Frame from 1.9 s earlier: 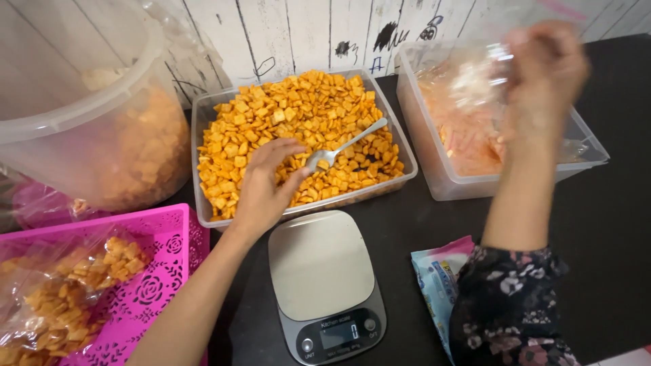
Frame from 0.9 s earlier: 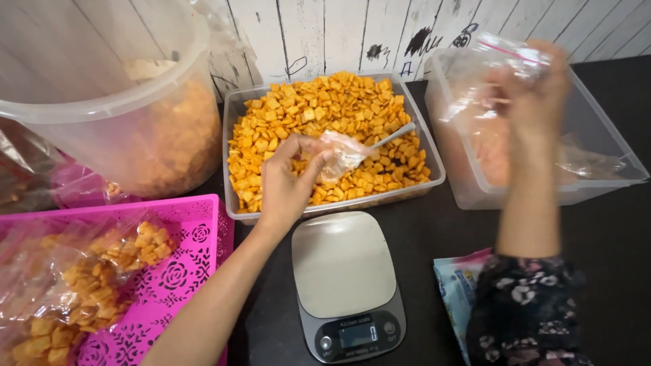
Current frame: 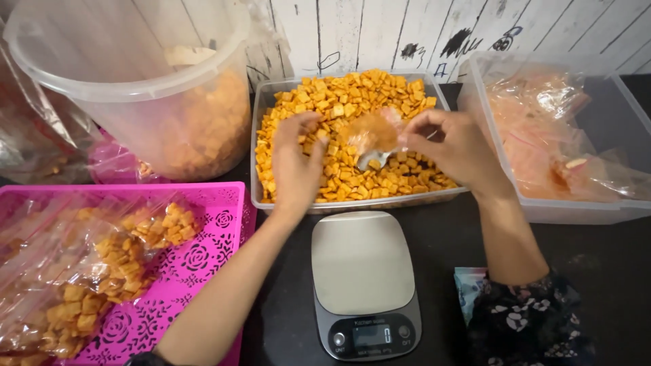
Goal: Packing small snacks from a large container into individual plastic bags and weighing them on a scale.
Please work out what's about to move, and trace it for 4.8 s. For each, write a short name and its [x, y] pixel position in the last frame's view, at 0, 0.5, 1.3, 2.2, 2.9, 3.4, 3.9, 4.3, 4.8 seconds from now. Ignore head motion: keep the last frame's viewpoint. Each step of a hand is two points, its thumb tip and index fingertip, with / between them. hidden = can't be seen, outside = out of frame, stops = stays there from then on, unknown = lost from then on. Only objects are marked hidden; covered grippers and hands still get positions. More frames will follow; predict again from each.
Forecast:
metal spoon: [393, 154] [393, 154] [393, 154] [393, 154] [393, 154] [397, 152] [460, 145] [419, 141] [401, 126]
small clear zip bag: [372, 133] [351, 133] [352, 144] [354, 169] [355, 168] [343, 164] [331, 153] stops
left hand: [325, 137]/[322, 122] [352, 143]/[362, 146] [347, 157]/[350, 120] [372, 173]/[362, 153] [373, 171]/[364, 158] [358, 166]/[340, 159] [335, 150]/[333, 143] [335, 150]/[334, 149] [338, 159]/[332, 151]
right hand: [391, 145]/[398, 139] [353, 156]/[362, 156] [370, 155]/[361, 148] [355, 152]/[355, 144] [361, 146]/[359, 140] [425, 149]/[419, 144] [481, 102]/[470, 100] [448, 115]/[445, 109] [442, 100]/[443, 89]

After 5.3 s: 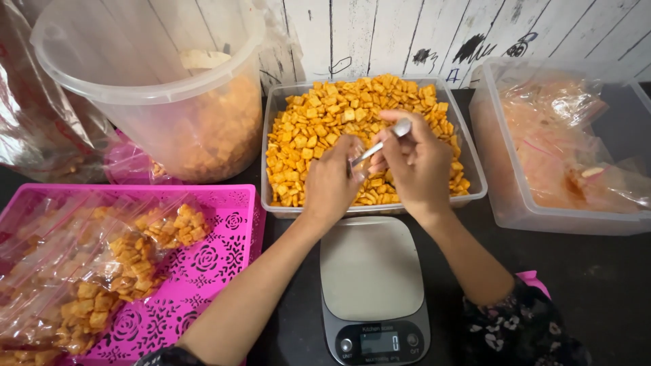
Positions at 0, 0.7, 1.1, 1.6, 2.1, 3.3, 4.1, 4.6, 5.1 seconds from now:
metal spoon: [372, 150] [433, 134] [429, 129] [392, 138] [448, 104] [409, 150] stops
small clear zip bag: [354, 168] [346, 159] [346, 160] [353, 164] [344, 151] [368, 176] [370, 272] [369, 271] [348, 242]
left hand: [369, 169]/[358, 151] [356, 164]/[346, 151] [355, 166]/[345, 155] [366, 173]/[352, 152] [369, 149]/[359, 128] [374, 163]/[371, 145] [340, 234]/[341, 222] [349, 246]/[350, 233] [338, 224]/[339, 217]
right hand: [390, 131]/[389, 113] [459, 110]/[454, 111] [468, 108]/[466, 101] [415, 116]/[419, 103] [500, 87]/[498, 78] [372, 150]/[372, 149] [392, 209]/[392, 207] [389, 213]/[387, 209] [346, 220]/[346, 211]

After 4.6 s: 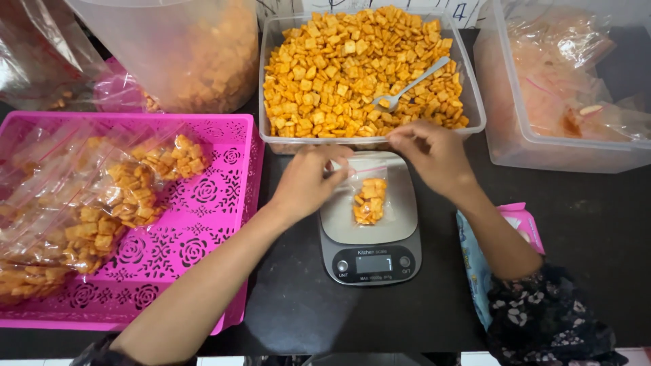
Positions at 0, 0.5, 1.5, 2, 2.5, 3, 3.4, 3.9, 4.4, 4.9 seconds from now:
small clear zip bag: [368, 195] [350, 157] [226, 177] [180, 184] stops
small clear zip bag: hidden hidden hidden hidden hidden hidden [402, 45] [390, 81] [362, 51] [359, 73]
left hand: [350, 172]/[350, 161] [341, 140]/[342, 133] [221, 118]/[216, 96] [355, 96]/[360, 80] [356, 98]/[364, 86] [358, 96]/[366, 86] [349, 55]/[361, 53] [370, 89]/[370, 82] [377, 84]/[371, 79] [355, 70]/[350, 63]
right hand: [390, 140]/[388, 136] [348, 137]/[349, 130] [383, 74]/[383, 73] [562, 46]/[572, 34] [536, 114]/[553, 87] [575, 80]/[568, 86] [438, 62]/[434, 57] [417, 71]/[404, 75] [367, 73]/[367, 69] [369, 77]/[371, 78]

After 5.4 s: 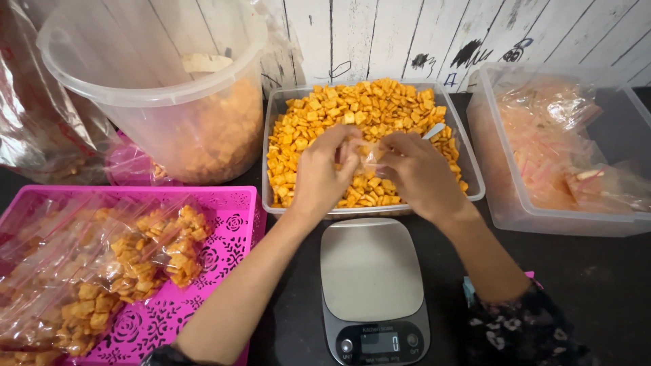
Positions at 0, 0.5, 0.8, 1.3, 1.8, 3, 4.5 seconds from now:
metal spoon: [428, 135] [428, 135] [428, 135] [404, 154] [405, 154] [428, 128] [426, 145]
small clear zip bag: [366, 157] [374, 173] [370, 167] [337, 154] [325, 141] [344, 151] [348, 141]
left hand: [358, 147]/[363, 131] [396, 195]/[391, 156] [393, 201]/[385, 137] [349, 163]/[344, 144] [347, 151]/[325, 113] [360, 162]/[348, 140] [366, 148]/[352, 120]
right hand: [376, 168]/[380, 166] [380, 181]/[371, 176] [392, 169]/[386, 170] [425, 142]/[424, 133] [433, 151]/[431, 137] [474, 107]/[467, 97] [456, 121]/[450, 113]

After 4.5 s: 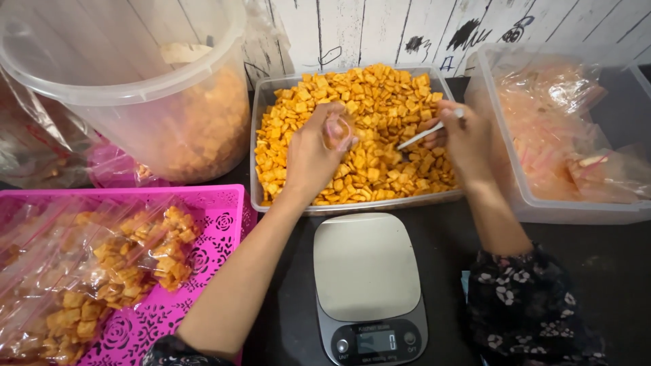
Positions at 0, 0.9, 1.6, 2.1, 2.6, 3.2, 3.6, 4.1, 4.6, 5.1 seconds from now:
metal spoon: [422, 135] [385, 135] [430, 120] [428, 125] [377, 141] [416, 126] [398, 150] stops
small clear zip bag: [338, 133] [353, 142] [320, 128] [336, 132] [352, 141] [345, 143] [363, 143] [378, 243] [364, 272] [364, 272]
left hand: [357, 140]/[342, 110] [383, 155]/[364, 129] [349, 121]/[342, 91] [356, 140]/[347, 103] [373, 153]/[364, 111] [347, 116]/[352, 106] [373, 129]/[368, 111] [364, 216]/[366, 204] [334, 223]/[332, 209] [338, 246]/[342, 232]
right hand: [453, 109]/[447, 100] [414, 118]/[415, 86] [470, 95]/[459, 87] [470, 100]/[462, 91] [400, 129]/[397, 106] [449, 108]/[451, 87] [382, 137]/[383, 109] [367, 218]/[365, 208] [389, 204]/[387, 193] [381, 218]/[380, 203]

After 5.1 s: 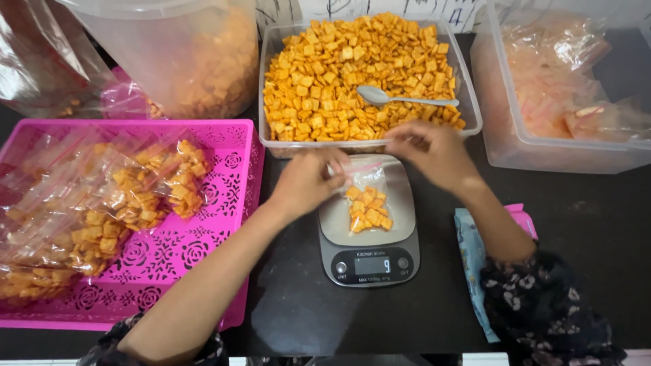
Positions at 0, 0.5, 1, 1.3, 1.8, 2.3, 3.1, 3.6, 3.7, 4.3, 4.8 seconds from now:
small clear zip bag: [367, 201] [343, 134] [198, 158] [209, 164] stops
small clear zip bag: hidden hidden hidden hidden hidden hidden hidden hidden hidden [375, 58] [389, 71]
large clear plastic pack of pink-striped zip bags: [567, 108] [567, 108] [567, 108] [567, 108] [567, 108] [554, 111] [561, 113] [557, 58] [560, 49] [565, 89] [565, 89]
left hand: [344, 177]/[348, 165] [322, 123]/[321, 119] [150, 151]/[144, 141] [174, 128]/[154, 104] [356, 88]/[360, 66] [357, 94]/[360, 80] [357, 103]/[363, 89] [360, 100]/[368, 87] [362, 99]/[370, 86] [373, 82]/[373, 73] [381, 92]/[391, 70]
right hand: [385, 150]/[385, 137] [348, 109]/[348, 101] [379, 69]/[378, 68] [388, 68]/[389, 67] [569, 69]/[564, 70] [535, 113]/[548, 126] [592, 86]/[578, 88] [601, 0]/outside outside [480, 34]/[482, 10] [421, 53]/[421, 29]

